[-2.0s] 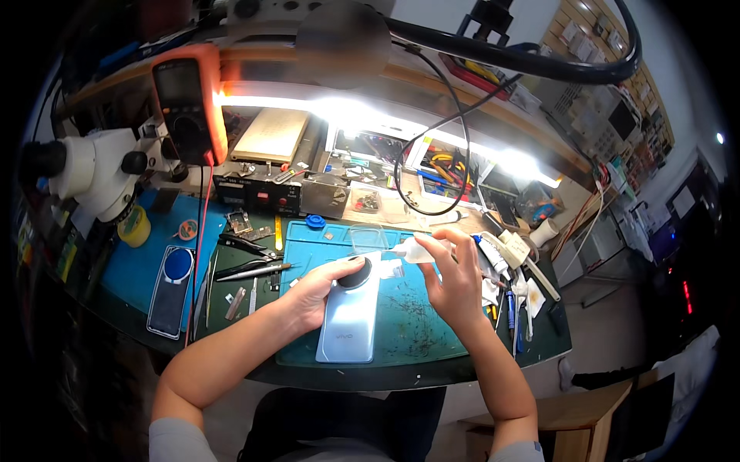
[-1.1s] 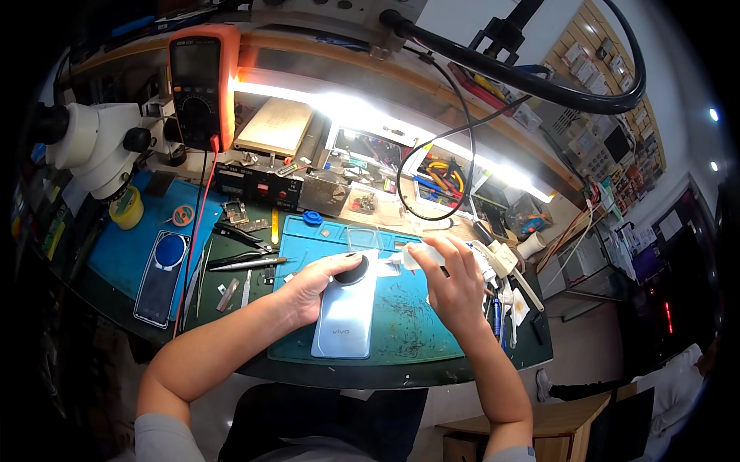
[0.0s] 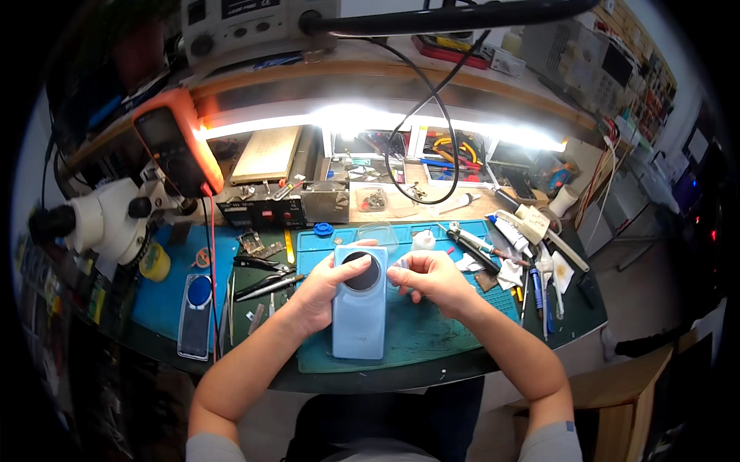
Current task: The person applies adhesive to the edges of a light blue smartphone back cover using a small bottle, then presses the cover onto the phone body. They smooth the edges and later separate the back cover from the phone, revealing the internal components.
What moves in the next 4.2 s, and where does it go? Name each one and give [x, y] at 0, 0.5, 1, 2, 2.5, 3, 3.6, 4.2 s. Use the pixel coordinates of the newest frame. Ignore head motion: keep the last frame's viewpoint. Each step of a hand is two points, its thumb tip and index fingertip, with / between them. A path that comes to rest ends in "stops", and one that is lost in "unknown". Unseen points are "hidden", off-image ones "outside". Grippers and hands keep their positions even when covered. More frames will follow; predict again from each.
left hand: [366, 260]/[370, 244] [364, 263]/[362, 250] [368, 266]/[363, 253] [376, 271]/[372, 256] [373, 268]/[368, 254] [367, 263]/[361, 248] [376, 270]/[369, 254] [379, 272]/[375, 255]

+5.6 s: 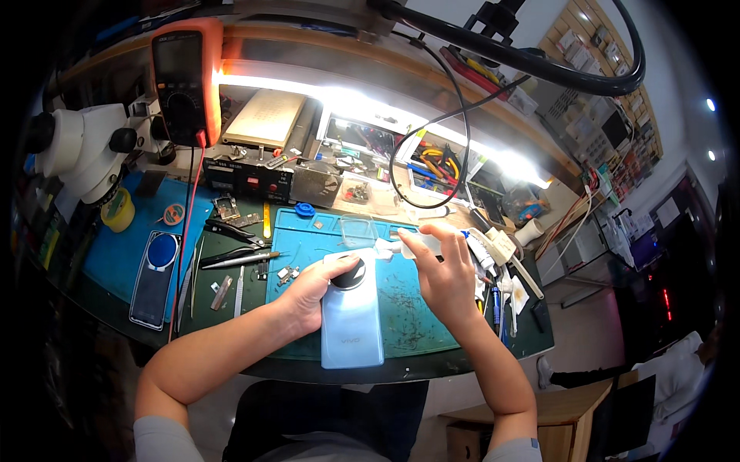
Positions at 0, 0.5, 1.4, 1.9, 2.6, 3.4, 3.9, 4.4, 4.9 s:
light blue smartphone: [351, 311] [351, 309] [344, 303] [343, 314] [342, 320] [335, 327] [334, 328] [336, 325] [326, 333]
small translucent squeeze bottle: [419, 246] [417, 247] [402, 250] stops
thin clear plastic pry card: [385, 248] [385, 248] [381, 234] [397, 272] [396, 275] [394, 285] [392, 285] [392, 283] [391, 298]
left hand: [356, 256]/[367, 257] [357, 255]/[368, 257] [350, 245]/[362, 256] [367, 272]/[362, 270] [371, 285]/[362, 280] [374, 299]/[367, 296] [374, 298]/[367, 293] [370, 290]/[363, 285] [371, 308]/[362, 302]
right hand: [424, 260]/[406, 235] [424, 261]/[402, 236] [431, 266]/[436, 236] [391, 279]/[386, 284] [388, 283]/[389, 287] [389, 295]/[393, 298] [387, 294]/[392, 301] [385, 289]/[386, 299] [383, 309]/[389, 313]

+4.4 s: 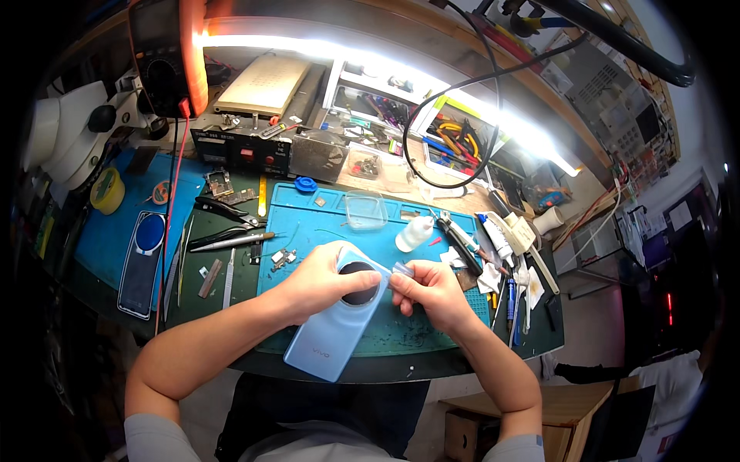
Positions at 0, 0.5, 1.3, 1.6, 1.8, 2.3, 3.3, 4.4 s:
light blue smartphone: [336, 315] [325, 324] [328, 312] [328, 314] [330, 316] [327, 318] [340, 281] [340, 283]
small translucent squeeze bottle: [413, 234] [413, 234] [413, 234] [413, 234] [413, 234] [413, 234] [416, 234] [441, 251]
thin clear plastic pry card: [401, 271] [398, 287] [396, 276] [397, 276] [396, 275] [393, 280] [400, 283] [402, 283]
left hand: [376, 278]/[368, 272] [376, 300]/[366, 291] [372, 283]/[358, 278] [372, 285]/[357, 279] [376, 290]/[359, 280] [374, 293]/[361, 287] [352, 306]/[354, 244] [353, 304]/[354, 243]
right hand: [393, 278]/[393, 288] [389, 300]/[395, 303] [389, 280]/[390, 288] [390, 279]/[388, 287] [389, 280]/[388, 287] [385, 286]/[386, 290] [405, 249]/[423, 215] [430, 264]/[443, 230]

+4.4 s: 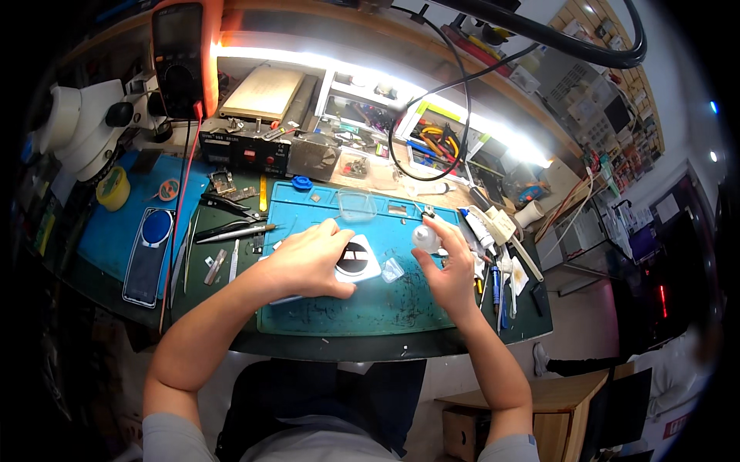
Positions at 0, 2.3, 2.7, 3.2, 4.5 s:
light blue smartphone: [335, 271] [319, 268] [320, 261] [316, 258] [322, 264]
small translucent squeeze bottle: [427, 238] [406, 231] stops
thin clear plastic pry card: [392, 270] [379, 274] [376, 276] [376, 265] [380, 260]
left hand: [348, 290]/[347, 236] [351, 290]/[366, 232] [345, 291]/[373, 234] [345, 279]/[367, 221] [350, 284]/[372, 228]
right hand: [417, 252]/[427, 219] [375, 273]/[374, 279] [375, 279]/[373, 280] [371, 268]/[369, 275] [375, 263]/[372, 269]

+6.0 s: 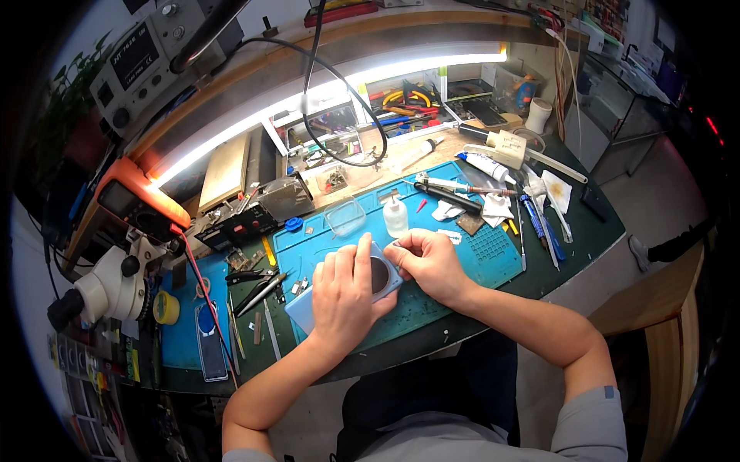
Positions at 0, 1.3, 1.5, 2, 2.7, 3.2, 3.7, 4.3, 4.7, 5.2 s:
small translucent squeeze bottle: [395, 217] [395, 217] [395, 217] [395, 217] [395, 217] [395, 217] [395, 217] [409, 231] stops
left hand: [384, 292]/[367, 238] [390, 296]/[374, 241] [391, 297]/[374, 241] [392, 297]/[375, 241] [393, 296]/[374, 245] [392, 296]/[373, 268] [390, 301]/[355, 269] [398, 300]/[366, 273] stops
right hand: [385, 251]/[387, 256] [388, 248]/[388, 253] [388, 246]/[389, 251] [387, 243]/[388, 248] [384, 240]/[387, 246] [383, 239]/[385, 245] [408, 232]/[405, 190] [434, 232]/[402, 220] stops

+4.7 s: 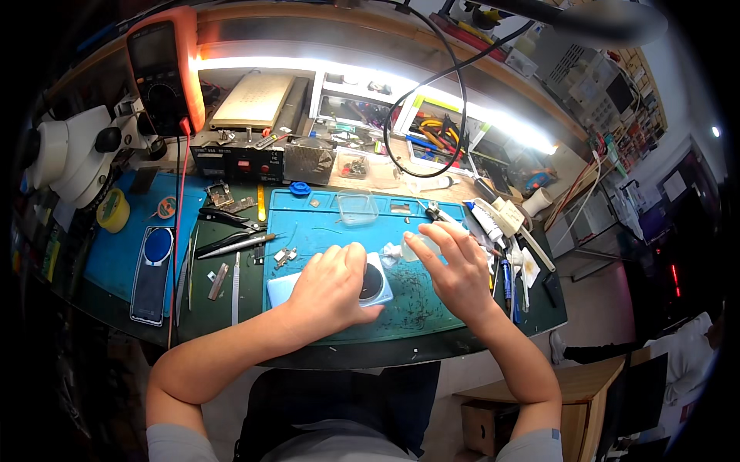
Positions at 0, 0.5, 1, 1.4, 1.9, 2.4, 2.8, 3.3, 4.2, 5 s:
small translucent squeeze bottle: [419, 248] [419, 248] [415, 232] stops
thin clear plastic pry card: [390, 254] [390, 253] [398, 254] [404, 270] stops
left hand: [375, 306]/[359, 270] [373, 308]/[357, 267] [378, 307]/[366, 258] [375, 316]/[375, 259] [375, 318]/[372, 261] [373, 319]/[377, 266] stops
right hand: [431, 257]/[412, 236] [434, 257]/[416, 235] [404, 246]/[420, 222] [410, 264]/[398, 264] [397, 272]/[397, 279] [399, 274]/[400, 281] [401, 271]/[400, 277] [423, 267]/[426, 266] [422, 278]/[416, 266] [403, 277]/[399, 279]

